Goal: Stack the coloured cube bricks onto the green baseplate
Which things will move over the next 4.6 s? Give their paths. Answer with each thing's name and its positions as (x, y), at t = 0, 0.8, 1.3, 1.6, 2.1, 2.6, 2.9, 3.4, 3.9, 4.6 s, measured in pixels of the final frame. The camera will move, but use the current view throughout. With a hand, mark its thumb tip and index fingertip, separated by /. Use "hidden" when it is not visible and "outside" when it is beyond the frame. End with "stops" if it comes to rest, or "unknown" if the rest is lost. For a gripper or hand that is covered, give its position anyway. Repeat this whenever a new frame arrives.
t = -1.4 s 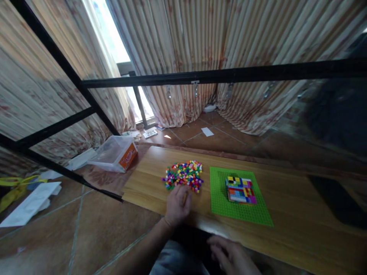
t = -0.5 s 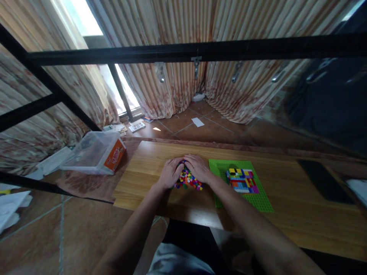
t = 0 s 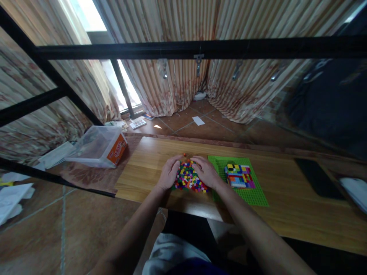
small pale cube brick: hidden (192, 170) (256, 183) (247, 175) (241, 168) (248, 169) (239, 167) hidden hidden hidden
left hand: (178, 162)/(182, 158) (171, 159)/(174, 158) stops
right hand: (192, 165)/(187, 162) (192, 171)/(188, 170) (258, 186)/(253, 181) (251, 177)/(246, 174) (244, 171)/(237, 170) (251, 168)/(248, 164) (243, 165)/(246, 162) (240, 166)/(244, 162) (234, 168)/(231, 164) (199, 162)/(196, 162)

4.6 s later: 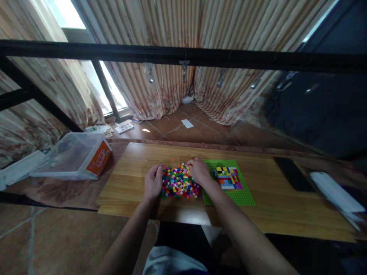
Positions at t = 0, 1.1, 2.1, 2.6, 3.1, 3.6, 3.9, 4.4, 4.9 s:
small light-coloured cube brick: (188, 164) (217, 183) (230, 173) (229, 174) hidden hidden hidden hidden hidden
yellow cube brick: hidden hidden hidden hidden hidden (196, 196) (196, 196) (195, 187) (197, 183)
right hand: (189, 167)/(186, 167) (218, 184)/(215, 182) (230, 173)/(230, 173) (229, 173)/(230, 174) (233, 178)/(231, 177) (203, 196)/(199, 194) (200, 197)/(197, 196) (195, 189)/(193, 188) (201, 186)/(196, 183)

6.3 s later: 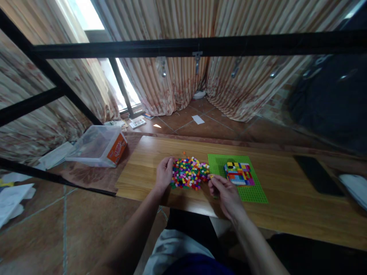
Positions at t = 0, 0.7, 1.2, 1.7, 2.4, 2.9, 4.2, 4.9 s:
yellow cube brick: (211, 176) (191, 172) hidden hidden hidden hidden hidden hidden
small dark cube brick: hidden hidden hidden (185, 175) (257, 178) (247, 169) (243, 166) hidden
right hand: (211, 178)/(209, 178) (190, 175)/(187, 173) (174, 185)/(172, 189) (187, 175)/(183, 177) (259, 177)/(256, 176) (249, 171)/(244, 169) (247, 165)/(245, 162) (263, 169)/(254, 166)

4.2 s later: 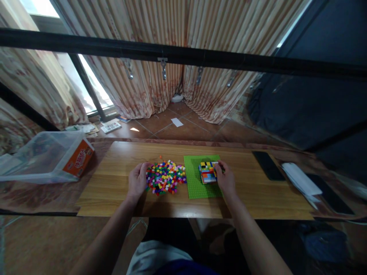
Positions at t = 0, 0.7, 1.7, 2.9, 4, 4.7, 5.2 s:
orange cube brick: (161, 157) (161, 157) (158, 157) (219, 170) hidden (219, 166) hidden
right hand: (216, 164)/(215, 162) (228, 167)/(222, 164) (159, 157)/(157, 159) (220, 170)/(217, 169) unknown

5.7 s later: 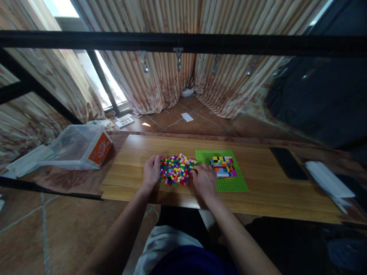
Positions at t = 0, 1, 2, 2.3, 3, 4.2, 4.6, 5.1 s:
purple cube brick: (192, 171) (233, 168) (233, 165) (231, 165) hidden hidden hidden hidden
right hand: (194, 170)/(192, 171) (235, 166)/(232, 167) (234, 164)/(233, 163) (232, 163)/(231, 163) (239, 162)/(236, 159) (195, 174)/(192, 171) (167, 182)/(167, 180) (181, 178)/(176, 176)

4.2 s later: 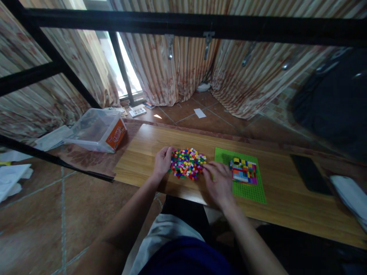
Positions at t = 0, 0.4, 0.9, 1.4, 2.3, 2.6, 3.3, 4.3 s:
small cube brick: hidden hidden hidden hidden (200, 168) (235, 173) (245, 163) (237, 163)
right hand: (206, 169)/(203, 166) (176, 174)/(176, 172) (190, 172)/(186, 170) (201, 170)/(196, 168) (203, 169)/(198, 169) (237, 176)/(233, 171) (249, 167)/(241, 164) (240, 166)/(238, 165)

